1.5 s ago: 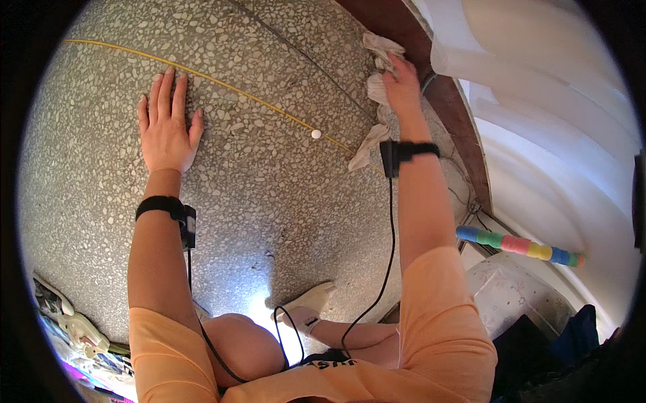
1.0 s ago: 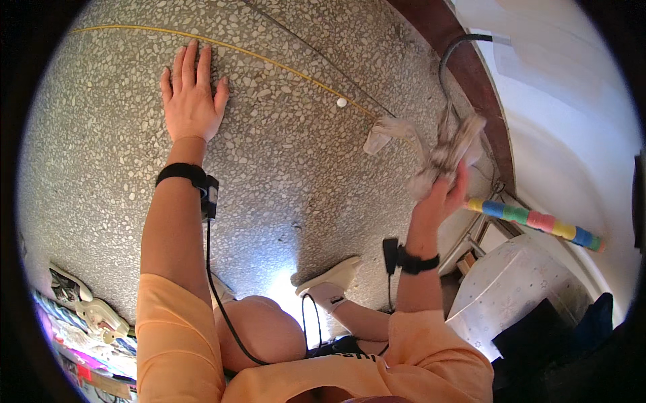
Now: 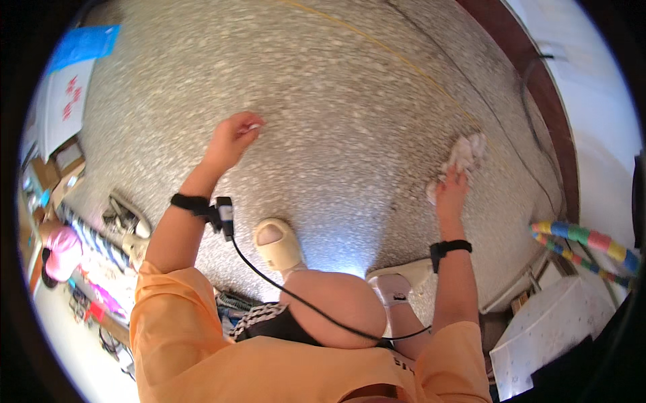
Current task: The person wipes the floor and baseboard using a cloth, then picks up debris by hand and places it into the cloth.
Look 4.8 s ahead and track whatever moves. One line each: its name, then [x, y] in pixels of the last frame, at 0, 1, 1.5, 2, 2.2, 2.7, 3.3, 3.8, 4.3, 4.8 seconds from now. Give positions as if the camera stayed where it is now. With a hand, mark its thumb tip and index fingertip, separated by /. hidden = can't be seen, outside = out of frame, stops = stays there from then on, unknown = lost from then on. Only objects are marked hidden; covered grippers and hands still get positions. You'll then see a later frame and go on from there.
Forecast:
dirty grey-white cloth: [462, 157] [469, 159] [461, 154] [462, 156] [486, 171] [583, 191] [532, 170] [430, 0] [505, 103] [527, 104]
right hand: [441, 183]/[453, 164] [445, 180]/[453, 159] [443, 184]/[452, 162] [448, 183]/[457, 167] [492, 188]/[503, 180] [595, 203]/[593, 191] [535, 168]/[541, 166] [457, 29]/[458, 15] [505, 121]/[510, 106] [510, 34]/[515, 26]

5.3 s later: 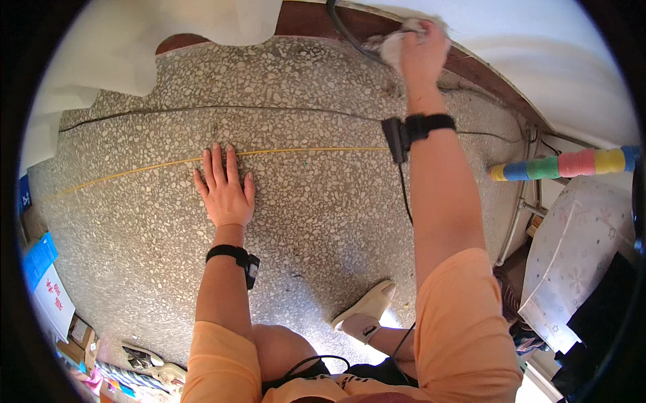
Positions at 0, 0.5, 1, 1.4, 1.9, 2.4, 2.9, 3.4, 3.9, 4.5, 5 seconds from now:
dirty grey-white cloth: [398, 44] [393, 39] [284, 28] [194, 42] [273, 48] [396, 105] [305, 48] [431, 100] [437, 80] [450, 101] [225, 135]
right hand: [406, 33]/[415, 20] [386, 42]/[386, 22] [301, 19]/[305, 9] [242, 18]/[241, 6] [284, 58]/[286, 46] [391, 121]/[391, 104] [310, 66]/[303, 48] [423, 102]/[431, 82] [442, 69]/[449, 62] [453, 102]/[459, 89] [258, 146]/[247, 132]

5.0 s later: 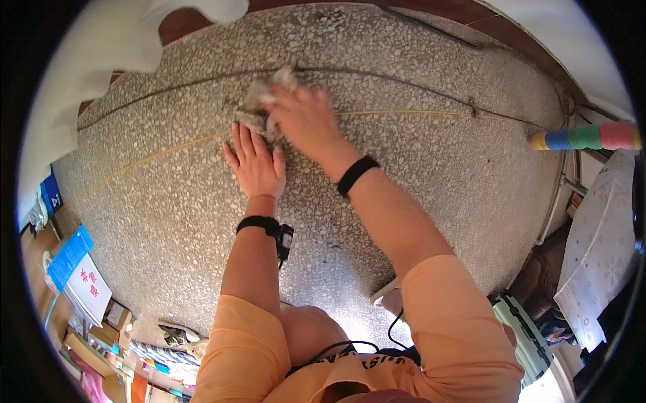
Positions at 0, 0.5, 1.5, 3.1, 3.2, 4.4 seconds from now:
dirty grey-white cloth: [262, 103] [405, 156] [385, 98] [323, 196] [330, 174] [385, 200]
left hand: [280, 144]/[253, 121] [201, 163]/[216, 160] [190, 207]/[168, 197] [286, 168]/[283, 140] [289, 168]/[282, 137] [331, 246]/[331, 242]
right hand: [297, 111]/[285, 98] [400, 166]/[407, 144] [395, 140]/[397, 115] [323, 217]/[322, 209] [331, 203]/[328, 193] [371, 215]/[372, 200]

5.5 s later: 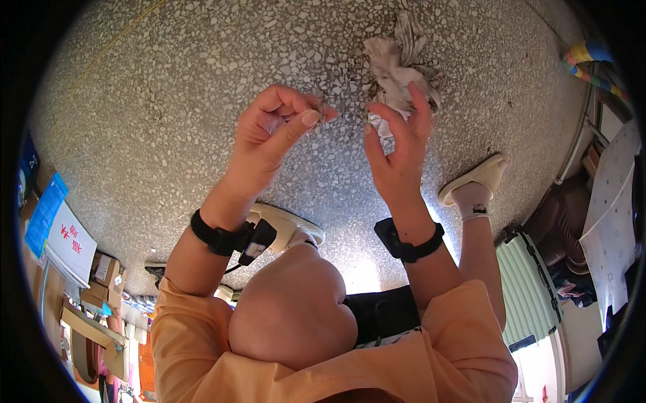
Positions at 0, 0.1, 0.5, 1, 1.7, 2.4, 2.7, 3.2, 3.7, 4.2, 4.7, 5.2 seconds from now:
dirty grey-white cloth: [400, 75] [400, 75] [400, 75] [400, 75] [400, 75] [400, 75] outside [337, 73] outside outside [173, 132] outside
small bit of debris: [322, 113] [333, 113] [346, 116] [337, 101] [344, 107] hidden hidden hidden hidden hidden hidden hidden
left hand: [314, 118]/[310, 115] [323, 123]/[316, 116] [335, 125]/[332, 112] [326, 109]/[322, 91] [332, 119]/[338, 107] outside outside outside [161, 107]/[145, 93] [133, 140]/[129, 120] [123, 182]/[120, 163] [228, 28]/[212, 2]
right hand: [371, 127]/[374, 106] [364, 133]/[368, 112] [349, 127]/[363, 101] [344, 112]/[340, 98] [343, 114]/[350, 90] [374, 103]/[391, 68] [395, 11]/outside [321, 114]/[302, 97] outside outside [187, 159]/[170, 157] outside

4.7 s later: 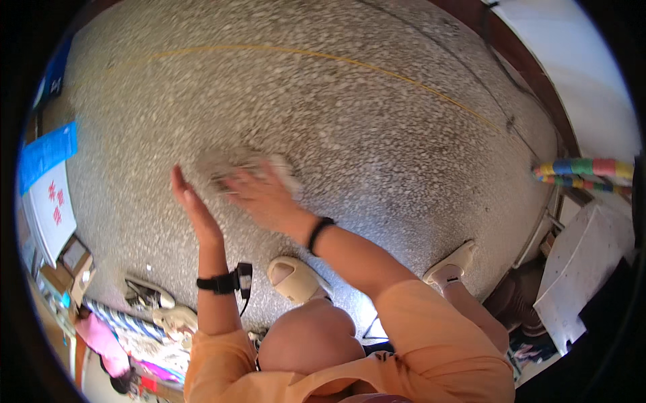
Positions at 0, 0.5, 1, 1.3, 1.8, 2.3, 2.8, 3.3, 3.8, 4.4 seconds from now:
dirty grey-white cloth: [247, 171] [429, 78] [486, 119] [487, 99] [487, 74] [502, 94] [514, 66] [530, 83] [480, 57] [510, 87]
left hand: [181, 192]/[170, 169] [362, 127]/[350, 94] [420, 104]/[413, 78] [415, 105]/[408, 78] [411, 107]/[406, 81] [405, 105]/[400, 79] stops
right hand: [245, 201]/[228, 191] [410, 104]/[408, 76] [476, 127]/[486, 105] [425, 24]/[422, 1] [465, 74]/[469, 55] [498, 105]/[500, 89] [521, 74]/[527, 62] [529, 85]/[538, 79] [458, 65]/[456, 50] [508, 95]/[514, 80]

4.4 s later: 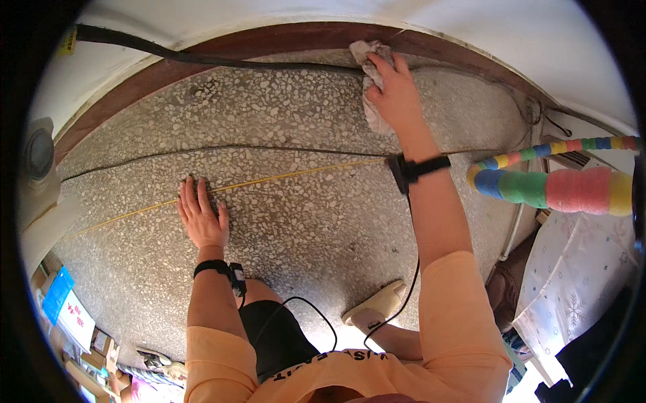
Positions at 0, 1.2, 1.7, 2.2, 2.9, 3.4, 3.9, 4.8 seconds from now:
dirty grey-white cloth: [373, 76] [406, 91] [437, 83] [449, 82] [425, 129] [383, 117] [419, 91] [417, 216]
thick black cable: [293, 66] [293, 66] [293, 66] [293, 66] [293, 66] [373, 56] [324, 51] [297, 76]
thin grey cable: [268, 147] [268, 147] [268, 147] [268, 147] [268, 147] [268, 147] [268, 147] [328, 191]
left hand: [219, 201]/[201, 178] [217, 203]/[197, 178] [215, 202]/[195, 179] [214, 204]/[193, 182] [272, 156]/[270, 129] [385, 73]/[392, 56] [336, 59]/[341, 46] [329, 194]/[327, 183]
right hand: [377, 89]/[378, 59] [406, 94]/[413, 75] [452, 64]/[467, 53] [459, 73]/[468, 62] [404, 146]/[418, 126] [342, 131]/[331, 118] [392, 74]/[391, 57] [407, 240]/[413, 221]

